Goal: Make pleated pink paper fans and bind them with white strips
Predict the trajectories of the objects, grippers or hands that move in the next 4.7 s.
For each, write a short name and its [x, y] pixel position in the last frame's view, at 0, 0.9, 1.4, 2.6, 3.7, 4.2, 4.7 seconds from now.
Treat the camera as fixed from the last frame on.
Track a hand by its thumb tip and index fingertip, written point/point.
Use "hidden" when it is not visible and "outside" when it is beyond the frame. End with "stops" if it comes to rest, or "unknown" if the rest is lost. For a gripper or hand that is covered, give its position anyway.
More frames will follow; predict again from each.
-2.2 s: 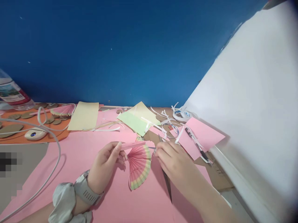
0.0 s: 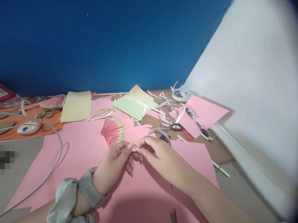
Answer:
narrow folded pink paper strip: [136, 149] [136, 149] [136, 148] [136, 148] [136, 150] [135, 140] [131, 140]
white tape backing strip: hidden hidden hidden hidden [135, 152] [134, 145] [130, 145]
left hand: [135, 143]/[138, 152] [139, 151]/[145, 149] [138, 151]/[144, 151] [139, 150]/[144, 148] [135, 146]/[139, 157] [126, 138]/[127, 149] [121, 136]/[123, 151]
right hand: [143, 147]/[141, 152] [143, 145]/[144, 152] [142, 146]/[143, 151] [145, 148]/[141, 154] [142, 149]/[140, 156] [147, 140]/[147, 147] [144, 141]/[148, 150]

